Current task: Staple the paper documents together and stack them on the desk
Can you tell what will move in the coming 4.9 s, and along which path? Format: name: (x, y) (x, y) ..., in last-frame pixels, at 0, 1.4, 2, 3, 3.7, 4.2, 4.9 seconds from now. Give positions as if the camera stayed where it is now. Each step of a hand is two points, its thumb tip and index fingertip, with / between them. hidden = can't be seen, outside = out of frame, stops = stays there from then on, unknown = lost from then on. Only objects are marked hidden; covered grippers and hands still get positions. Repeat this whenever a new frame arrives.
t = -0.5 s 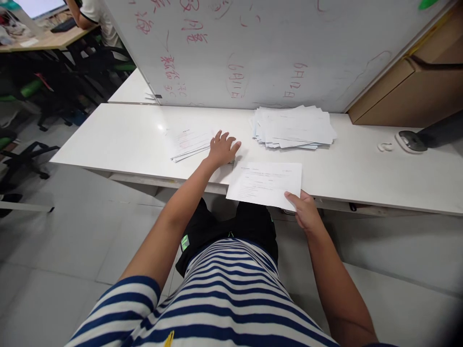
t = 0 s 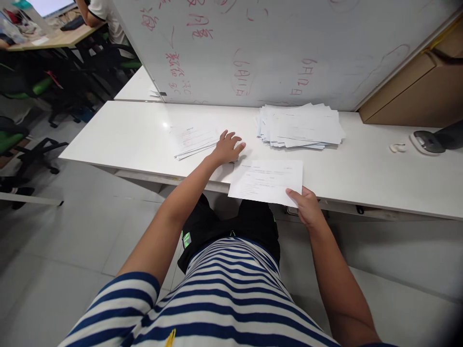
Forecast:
white printed paper document: (266, 181) (268, 185) (288, 186) (283, 179) (304, 126) stops
left hand: (244, 145)/(242, 142) (242, 136)/(243, 142) (222, 149)/(226, 155) stops
right hand: (286, 188)/(285, 183) (287, 192)/(286, 188) (306, 198)/(306, 190) (305, 188)/(304, 183) (322, 137)/(335, 124) (323, 146)/(332, 141) (324, 161)/(359, 147)

